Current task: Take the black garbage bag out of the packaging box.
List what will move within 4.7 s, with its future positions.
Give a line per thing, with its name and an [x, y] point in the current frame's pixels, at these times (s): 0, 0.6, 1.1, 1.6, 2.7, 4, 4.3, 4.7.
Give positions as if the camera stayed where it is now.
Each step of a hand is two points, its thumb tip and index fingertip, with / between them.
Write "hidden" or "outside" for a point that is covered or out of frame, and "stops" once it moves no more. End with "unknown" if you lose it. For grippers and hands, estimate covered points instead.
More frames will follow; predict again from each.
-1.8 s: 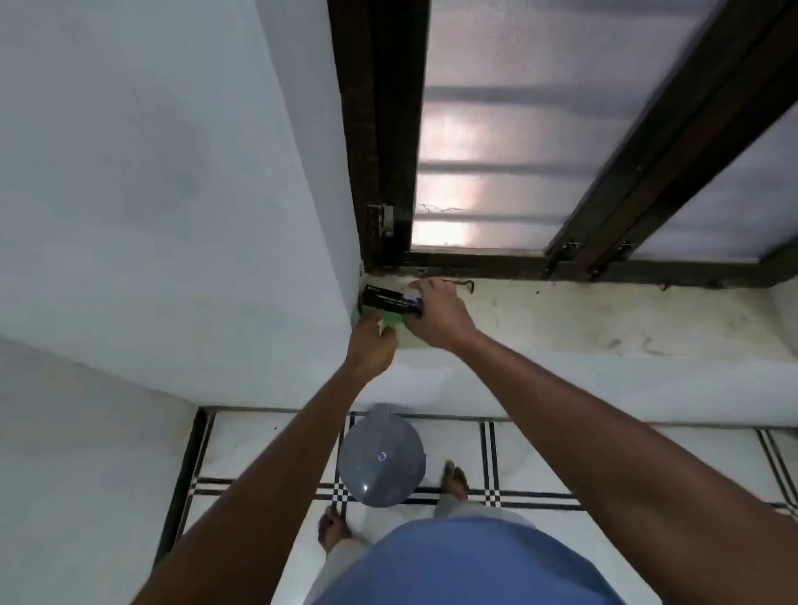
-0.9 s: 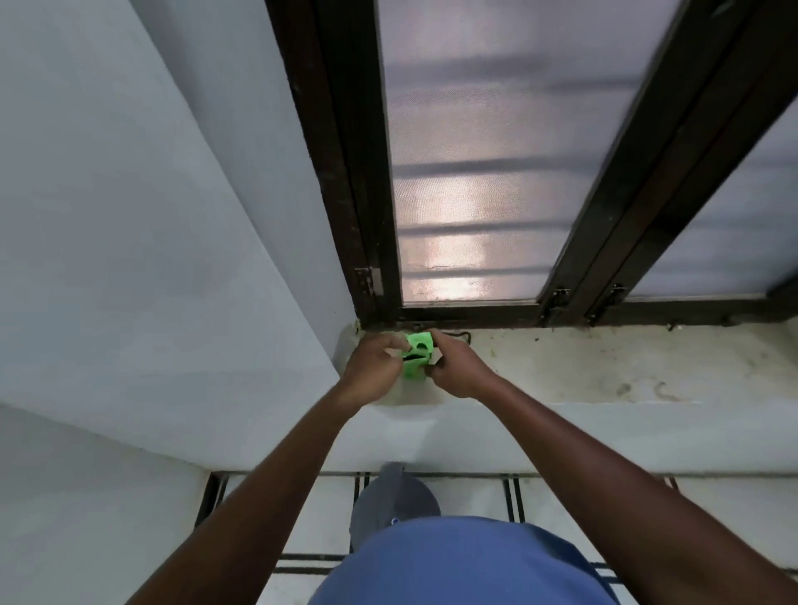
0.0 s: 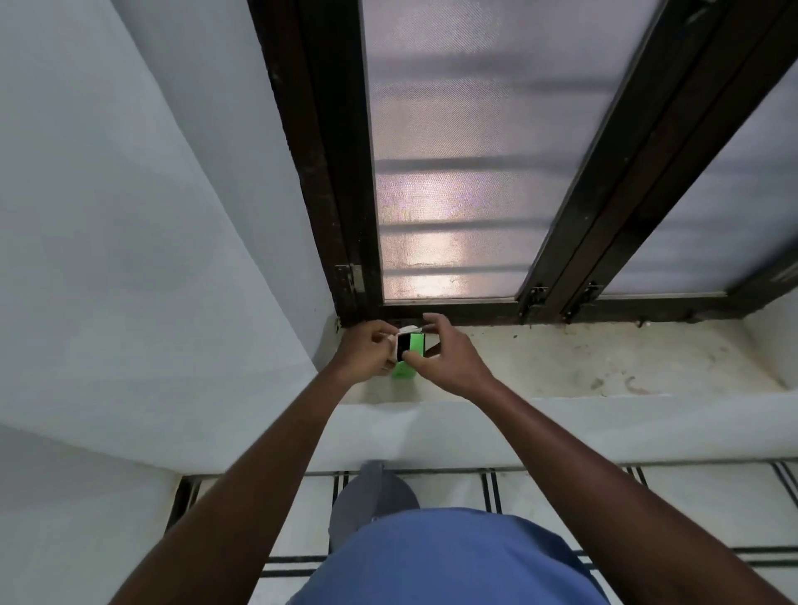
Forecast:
green and black cardboard box: [409, 352] [403, 358] [396, 364] [400, 363] [415, 339] [414, 374] stops
roll of black garbage bags: hidden [406, 351] [401, 352] [401, 353] [396, 316] [385, 327] [367, 320] [365, 324]
black garbage bag: hidden hidden hidden hidden hidden [427, 314] [439, 321] [412, 333]
left hand: [386, 337]/[396, 334] [387, 349]/[390, 348] [391, 340]/[391, 333] [397, 357]/[384, 339] [406, 300]/[364, 299] [402, 315]/[396, 314] [388, 307]/[382, 311] [389, 325]/[378, 311]
right hand: [404, 354]/[424, 314] [421, 353]/[411, 341] [391, 370]/[397, 338] [390, 373]/[396, 334] [368, 348]/[388, 298] [438, 318]/[419, 329] [458, 326]/[439, 341] [440, 307]/[423, 343]

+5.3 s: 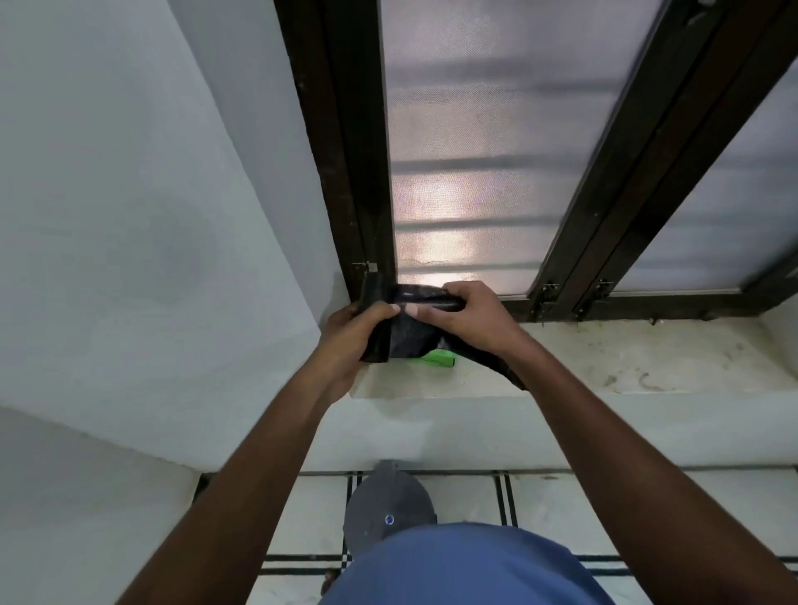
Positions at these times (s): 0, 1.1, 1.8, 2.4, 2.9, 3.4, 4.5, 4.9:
roll of black garbage bags: [375, 318] [372, 323] [390, 319] [376, 323] [380, 328] [377, 330] [380, 326] [407, 328]
black garbage bag: [451, 331] [429, 321] [477, 329] [445, 323] [446, 331] [447, 332] [500, 360] [498, 376]
left hand: [394, 306]/[394, 303] [394, 297]/[392, 295] [389, 296]/[405, 299] [389, 303]/[394, 303] [397, 303]/[398, 302] [399, 305]/[399, 306] [386, 301]/[398, 303] [413, 310]/[409, 297]
right hand: [408, 306]/[433, 318] [404, 309]/[436, 318] [431, 304]/[415, 279] [407, 316]/[432, 313] [422, 317]/[432, 318] [409, 328]/[428, 332] [443, 296]/[446, 303] [465, 337]/[444, 295]

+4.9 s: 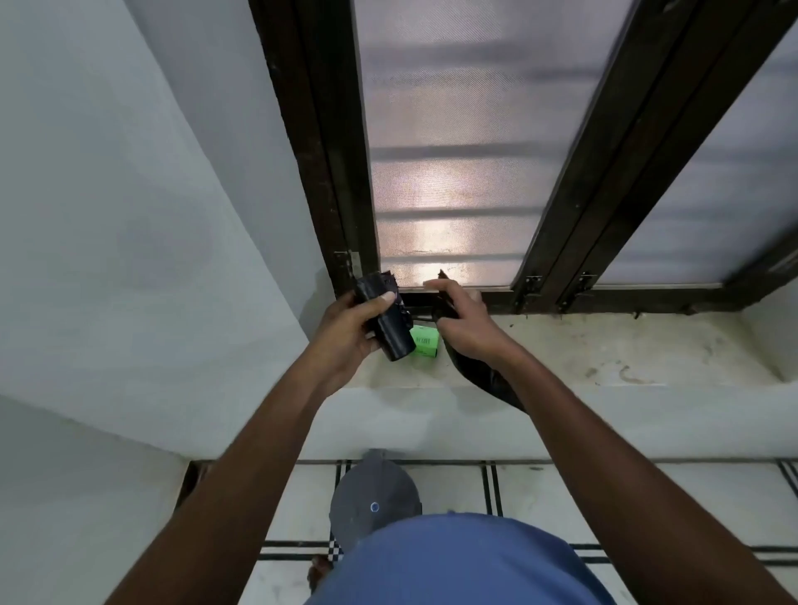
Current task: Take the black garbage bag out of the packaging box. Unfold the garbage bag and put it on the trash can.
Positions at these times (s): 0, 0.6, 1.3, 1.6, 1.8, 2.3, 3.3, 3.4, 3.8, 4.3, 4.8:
green and black cardboard box: [423, 339] [423, 339] [423, 339] [423, 339] [423, 339] [423, 339] [372, 335] [370, 343] [389, 337] [391, 341] [393, 345]
roll of black garbage bags: [385, 317] [413, 315] [431, 319] [437, 319] [431, 323] [416, 340] [358, 410] [354, 410] [373, 361] [371, 282] [378, 326]
black garbage bag: [480, 367] [490, 328] [515, 336] stops
left hand: [391, 299]/[389, 286] [416, 297]/[411, 290] [433, 306]/[424, 302] [434, 322]/[418, 312] [421, 328]/[410, 315] [390, 336]/[389, 333] [353, 395]/[365, 415] [349, 396]/[362, 415] [361, 349]/[382, 366] [358, 271]/[381, 281] [380, 327]/[363, 332]
right hand: [445, 327]/[425, 285] [475, 280]/[471, 274] [481, 327]/[468, 304] [448, 329]/[443, 308] [445, 337]/[448, 314] [433, 325]/[438, 320] [381, 340]/[367, 315] [361, 338]/[353, 306] [392, 348]/[381, 312] [379, 327]/[396, 321] [385, 345]/[399, 311]

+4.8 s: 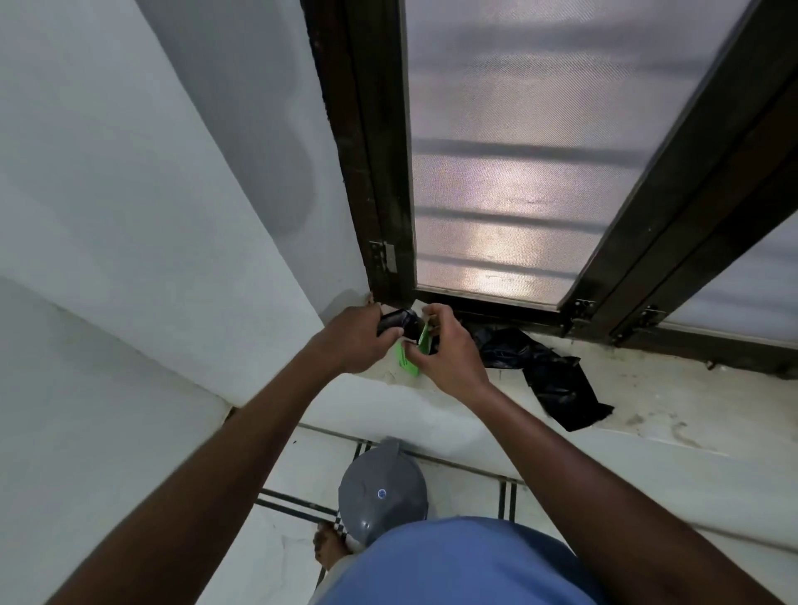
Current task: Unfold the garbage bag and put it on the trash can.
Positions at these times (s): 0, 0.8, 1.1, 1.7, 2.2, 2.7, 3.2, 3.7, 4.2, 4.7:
green and black cardboard box: [415, 346] [426, 331] [428, 329] [423, 335] [426, 336] [429, 334] [426, 328] [428, 330] [416, 327] [409, 343]
roll of black garbage bags: [398, 324] [425, 321] [428, 328] hidden hidden hidden hidden hidden hidden hidden
left hand: [399, 327]/[382, 328] [391, 343]/[383, 334] [409, 356]/[417, 349] [413, 334]/[405, 330] [415, 331]/[421, 321] [418, 330]/[422, 315] [440, 340]/[425, 327] [442, 345]/[413, 319] [429, 341]/[418, 321] [394, 345]/[382, 347]
right hand: [403, 345]/[425, 312] [414, 335]/[444, 298] [414, 337]/[436, 322] [430, 324]/[437, 323] [431, 302]/[427, 313] [427, 335]/[438, 318] [429, 326]/[442, 310] [428, 337]/[439, 303] [415, 324]/[426, 316] [441, 366]/[440, 329]

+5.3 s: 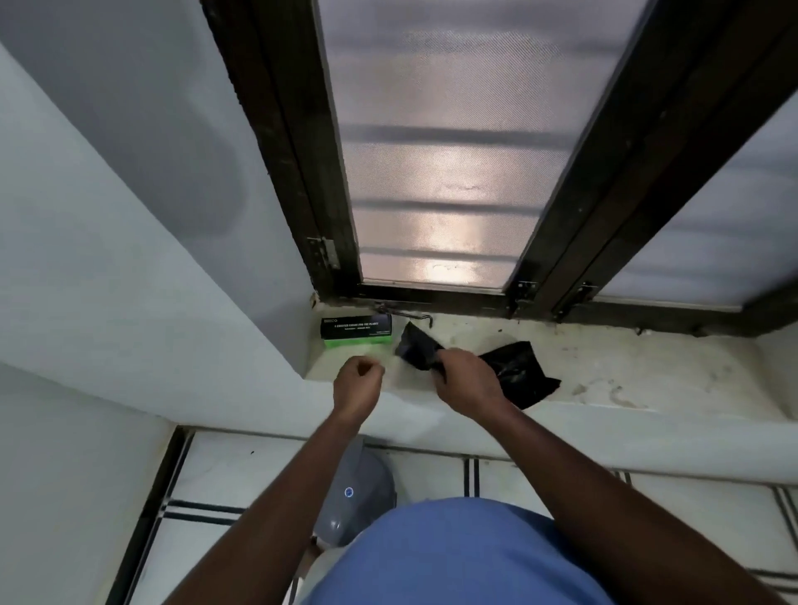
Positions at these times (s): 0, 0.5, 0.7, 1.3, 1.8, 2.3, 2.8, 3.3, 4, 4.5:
left hand: [378, 366]/[379, 367] [360, 338]/[372, 340] [333, 361]/[337, 359] [227, 396]/[239, 412] outside [193, 581]/[191, 569] [221, 509]/[196, 538] [200, 502]/[203, 505] [177, 495]/[217, 480] [181, 496]/[206, 492]
right hand: [436, 368]/[437, 374] [394, 372]/[405, 383] [382, 375]/[416, 392] [310, 533]/[321, 523] [274, 532]/[275, 534] [214, 512]/[243, 506] [198, 563]/[209, 567] [252, 504]/[266, 514] [335, 459]/[313, 457] [304, 486]/[349, 463]

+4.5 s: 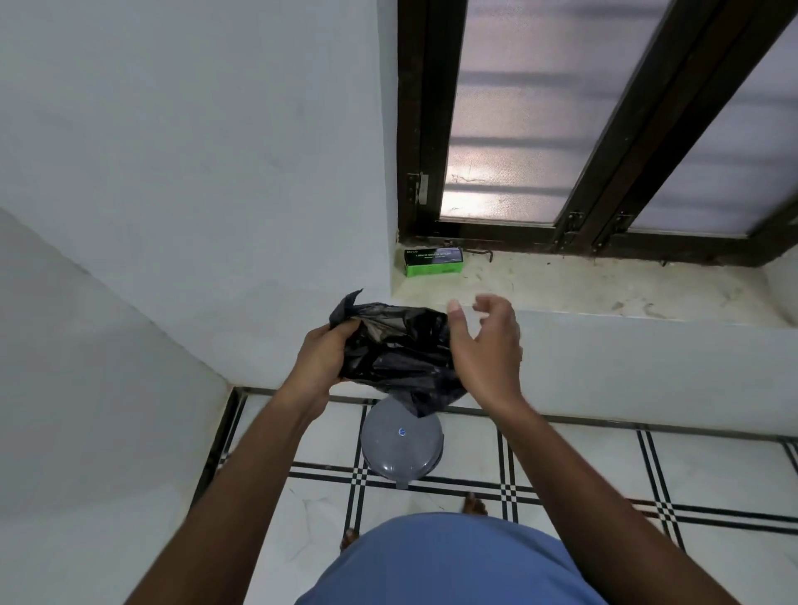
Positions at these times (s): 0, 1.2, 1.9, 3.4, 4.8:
black garbage bag: [401, 353] [411, 367] [412, 411] [391, 384] [387, 413]
left hand: [357, 322]/[368, 327] [372, 349]/[375, 350] [368, 332]/[386, 349] [316, 369]/[312, 355] [305, 421]/[305, 421]
right hand: [453, 304]/[474, 302] [439, 348]/[442, 347] [398, 374]/[402, 350] [456, 369]/[464, 377] [460, 450]/[453, 446]

